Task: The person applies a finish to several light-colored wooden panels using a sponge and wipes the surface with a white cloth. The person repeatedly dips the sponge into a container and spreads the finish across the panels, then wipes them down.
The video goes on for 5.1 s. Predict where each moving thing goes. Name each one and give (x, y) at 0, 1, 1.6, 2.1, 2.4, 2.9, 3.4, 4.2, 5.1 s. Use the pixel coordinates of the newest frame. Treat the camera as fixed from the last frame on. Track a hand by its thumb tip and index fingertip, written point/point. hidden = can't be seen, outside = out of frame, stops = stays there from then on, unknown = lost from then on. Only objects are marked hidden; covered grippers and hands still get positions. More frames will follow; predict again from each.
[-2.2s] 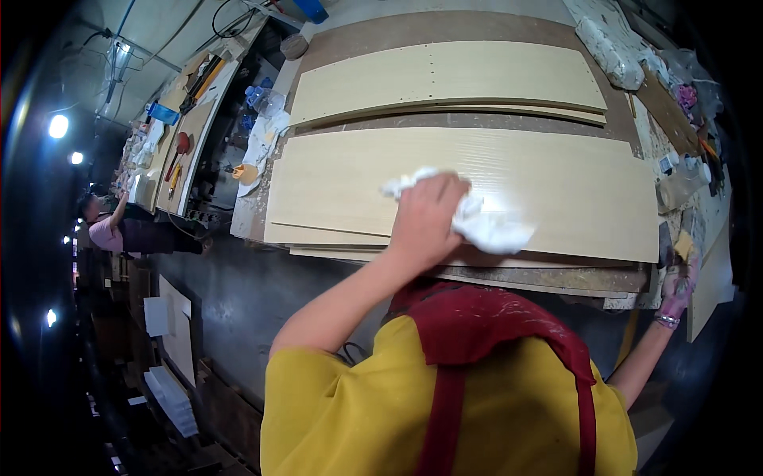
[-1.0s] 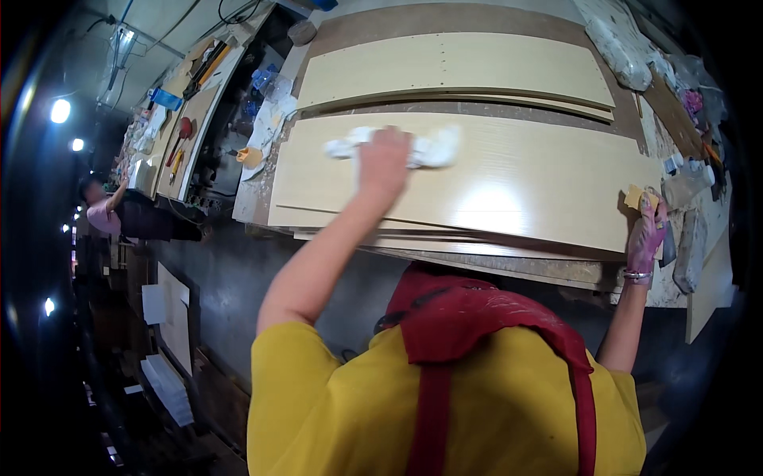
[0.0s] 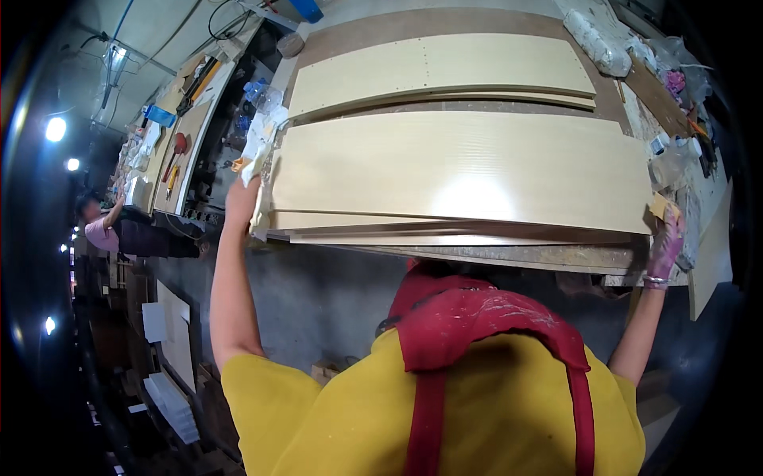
white cloth: (258, 178) (375, 219) (378, 104) (410, 97) (391, 66) (500, 213) (544, 237) (480, 107) (470, 111)
small yellow sponge: (660, 207) (668, 228) (714, 255) (595, 148) (550, 140) (586, 135) (655, 198) (662, 166) (634, 116)
light wooden panel with drilled holes: (459, 164) (457, 182) (475, 117) (465, 142) (474, 159) stops
left hand: (260, 180)/(253, 175) (409, 234)/(425, 210) (360, 90)/(367, 76) (402, 92)/(407, 91) (388, 69)/(388, 69) (489, 215)/(504, 200) (540, 267)/(544, 263) (480, 120)/(478, 102) (470, 128)/(471, 106)
right hand: (668, 209)/(666, 199) (678, 231)/(673, 219) (711, 267)/(710, 252) (606, 147)/(602, 136) (556, 133)/(554, 128) (602, 135)/(593, 125) (668, 207)/(659, 191) (667, 163)/(664, 161) (632, 116)/(628, 107)

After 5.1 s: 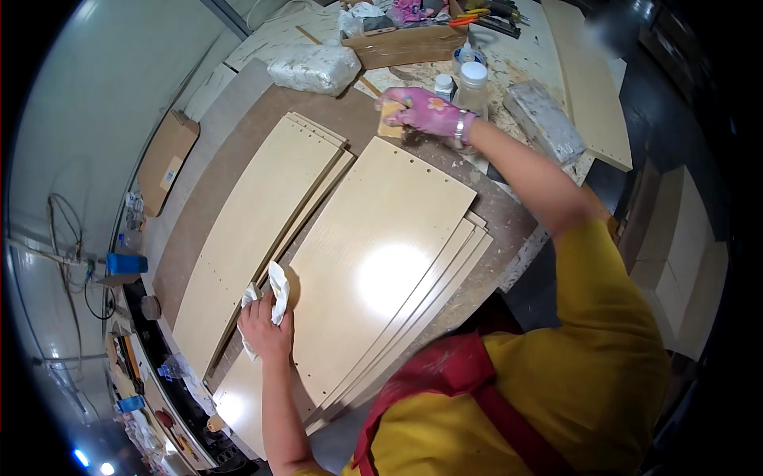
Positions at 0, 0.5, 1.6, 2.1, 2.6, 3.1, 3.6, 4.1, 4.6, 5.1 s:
white cloth: (273, 297) (268, 295) (268, 294) (270, 291) (271, 308) (237, 380) (234, 377) (236, 378) (240, 376) (227, 387)
small yellow sponge: (391, 118) (445, 159) (493, 202) (427, 284) (348, 375) (412, 307) (389, 329) (369, 348) (345, 392) (289, 440)
left hand: (286, 309)/(269, 294) (280, 311)/(266, 294) (278, 305)/(267, 292) (278, 303)/(268, 290) (271, 313)/(274, 304) (246, 384)/(242, 378) (243, 380)/(238, 373) (245, 380)/(240, 374) (251, 377)/(245, 372) (236, 388)/(232, 383)
right hand: (387, 124)/(379, 113) (440, 163)/(431, 151) (486, 211)/(485, 196) (424, 298)/(423, 279) (343, 383)/(343, 370) (408, 313)/(410, 302) (388, 340)/(382, 328) (367, 356)/(370, 341) (345, 396)/(350, 381) (292, 446)/(285, 439)

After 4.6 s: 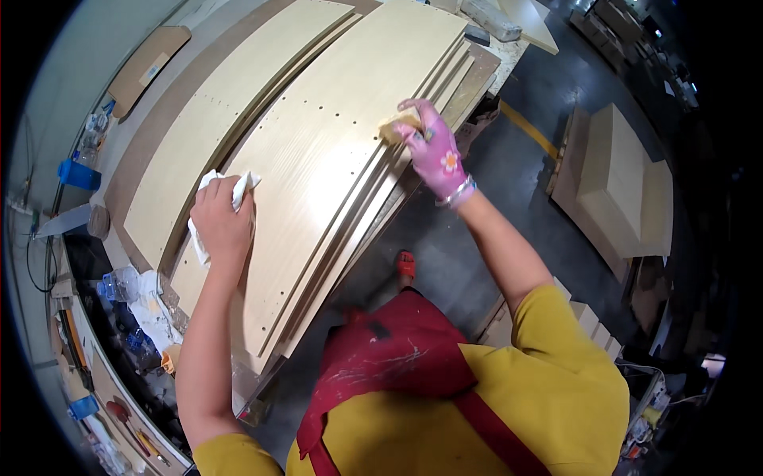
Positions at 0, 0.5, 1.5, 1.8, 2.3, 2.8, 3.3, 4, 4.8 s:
white cloth: (229, 193) (206, 214) (205, 231) (190, 247) (182, 239) (218, 386) (281, 292) (279, 289) (268, 231)
small yellow sponge: (397, 129) (318, 239) (255, 358) (255, 358) (321, 256) (339, 97) (224, 363) (235, 360) (164, 275)
left hand: (246, 193)/(238, 183) (221, 212)/(216, 202) (224, 231)/(214, 224) (229, 227)/(218, 219) (179, 237)/(183, 223) (217, 380)/(208, 368) (286, 218)/(268, 216) (301, 217)/(278, 207) (303, 246)/(282, 227)
right hand: (402, 123)/(403, 108) (323, 256)/(309, 245) (269, 361)/(242, 352) (271, 361)/(245, 355) (310, 255)/(306, 221) (333, 78)/(318, 75) (232, 354)/(218, 372) (239, 352)/(233, 359) (168, 274)/(164, 270)

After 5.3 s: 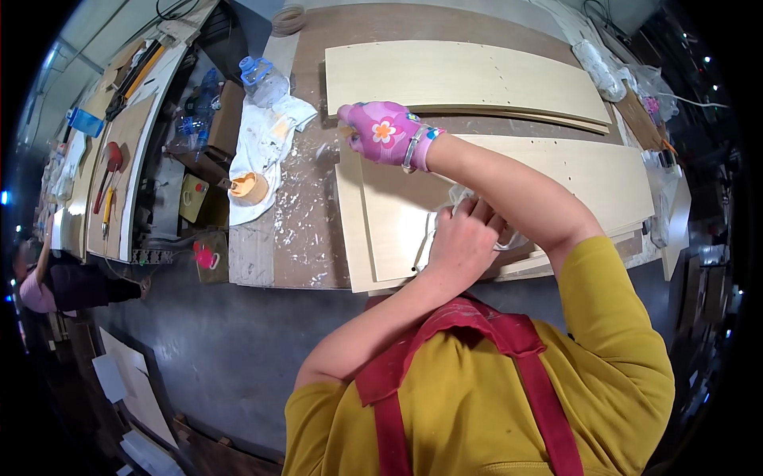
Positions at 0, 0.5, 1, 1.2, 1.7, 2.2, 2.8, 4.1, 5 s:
white cloth: (465, 214) (463, 209) (480, 218) (482, 217) (446, 208) (418, 203) (547, 160) (290, 286) (544, 234)
small yellow sponge: (346, 129) (374, 118) (468, 114) (456, 111) (571, 120) (618, 130) (623, 163) (613, 167) (623, 175)
left hand: (488, 241)/(497, 218) (489, 248)/(499, 221) (486, 244)/(496, 223) (470, 243)/(486, 221) (443, 228)/(445, 207) (418, 224)/(416, 204) (560, 192)/(560, 167) (288, 282)/(268, 267) (535, 251)/(547, 223)
right hand: (353, 139)/(350, 125) (379, 134)/(381, 121) (470, 127)/(470, 114) (461, 126)/(460, 115) (574, 129)/(572, 123) (619, 131)/(619, 131) (631, 158)/(625, 146) (622, 167)/(618, 159) (632, 172)/(625, 165)

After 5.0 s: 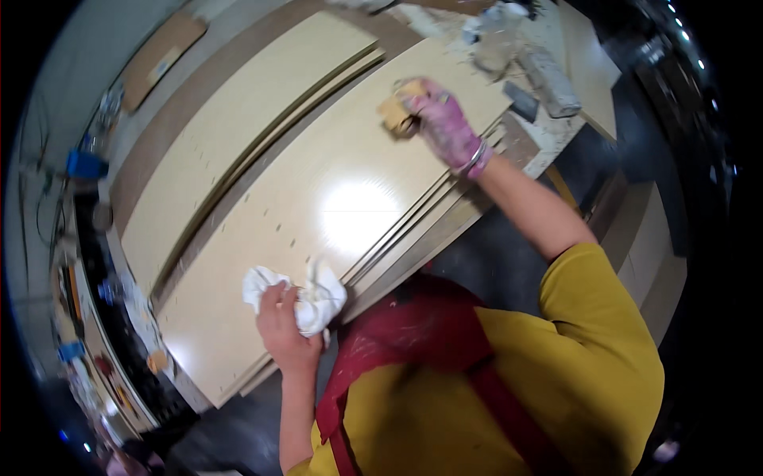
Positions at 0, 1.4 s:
white cloth: (304, 297) (277, 187)
small yellow sponge: (399, 109) (418, 33)
left hand: (308, 317)/(293, 290) (278, 204)/(268, 191)
right hand: (406, 94)/(397, 90) (419, 31)/(414, 19)

